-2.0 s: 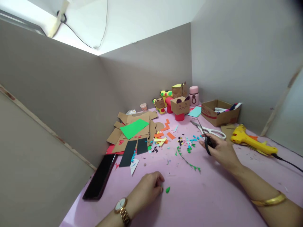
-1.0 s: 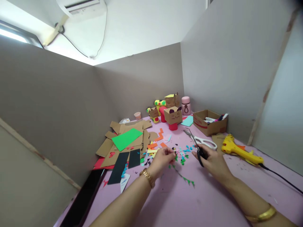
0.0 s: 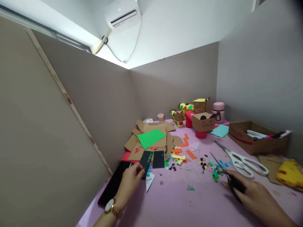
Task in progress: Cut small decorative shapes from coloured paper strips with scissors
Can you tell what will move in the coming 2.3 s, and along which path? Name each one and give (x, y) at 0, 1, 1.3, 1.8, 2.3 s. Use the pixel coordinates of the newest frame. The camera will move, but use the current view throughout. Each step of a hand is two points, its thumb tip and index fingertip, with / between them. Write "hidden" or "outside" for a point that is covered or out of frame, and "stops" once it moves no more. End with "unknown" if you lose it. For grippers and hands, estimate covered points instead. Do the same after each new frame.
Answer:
yellow paper strips: (178, 158) (178, 156) (180, 155) (182, 144) (211, 176)
left hand: (144, 169)/(143, 173) (174, 165)/(178, 158) (178, 155)/(180, 158) (187, 145)/(185, 150) (214, 177)/(207, 179)

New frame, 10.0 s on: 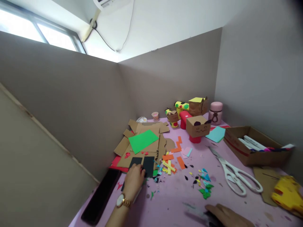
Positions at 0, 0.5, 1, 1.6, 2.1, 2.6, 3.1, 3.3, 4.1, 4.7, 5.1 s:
black-handled scissors: hidden hidden (242, 225) outside stops
short black paper rectangle: (148, 166) (149, 167) (178, 202) outside outside outside stops
left hand: (142, 169)/(143, 169) (146, 164)/(143, 160) (179, 209)/(180, 196) outside outside outside outside outside outside outside outside

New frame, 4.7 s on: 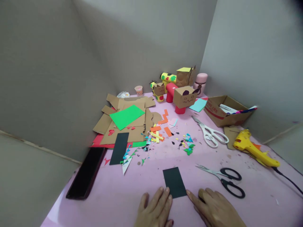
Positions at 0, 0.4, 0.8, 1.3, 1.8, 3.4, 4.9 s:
black-handled scissors: (217, 174) (217, 174) (215, 174) (218, 173) (208, 192) (197, 195) (193, 190)
left hand: (172, 216)/(173, 198) (170, 208)/(172, 198) (174, 197)/(176, 190) (176, 199)/(179, 198) (172, 192)/(178, 189) (180, 213)/(186, 186) (169, 190)/(184, 187)
right hand: (201, 206)/(187, 193) (187, 200)/(180, 185) (213, 185)/(209, 175) (225, 188)/(227, 181) (216, 203)/(208, 195) (200, 216)/(193, 191) (202, 206)/(191, 188)

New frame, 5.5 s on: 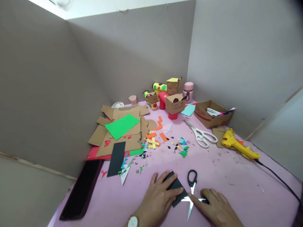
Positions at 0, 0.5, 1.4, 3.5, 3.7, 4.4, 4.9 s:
black-handled scissors: (192, 199) (191, 202) hidden (216, 181) stops
short black paper rectangle: (176, 188) (176, 188) (177, 191) (116, 154) (117, 149) stops
narrow black paper strip: hidden hidden hidden hidden (174, 184) (177, 195) (178, 194)
left hand: (170, 197)/(186, 192) (171, 197)/(186, 192) (172, 198)/(183, 187) (110, 149)/(109, 145) (151, 166)/(151, 158) unknown
right hand: (199, 218)/(189, 194) (196, 225)/(187, 199) unknown

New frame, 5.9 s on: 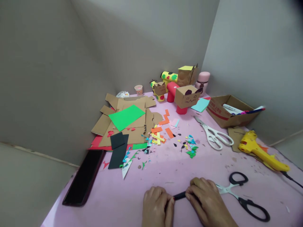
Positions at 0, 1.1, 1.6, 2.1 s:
left hand: (169, 198)/(172, 204) (177, 204)/(179, 197) (177, 207)/(177, 196) (168, 200)/(172, 188)
right hand: (189, 192)/(187, 197) (191, 188)/(186, 187) (197, 199)/(184, 190) (186, 193)/(181, 195)

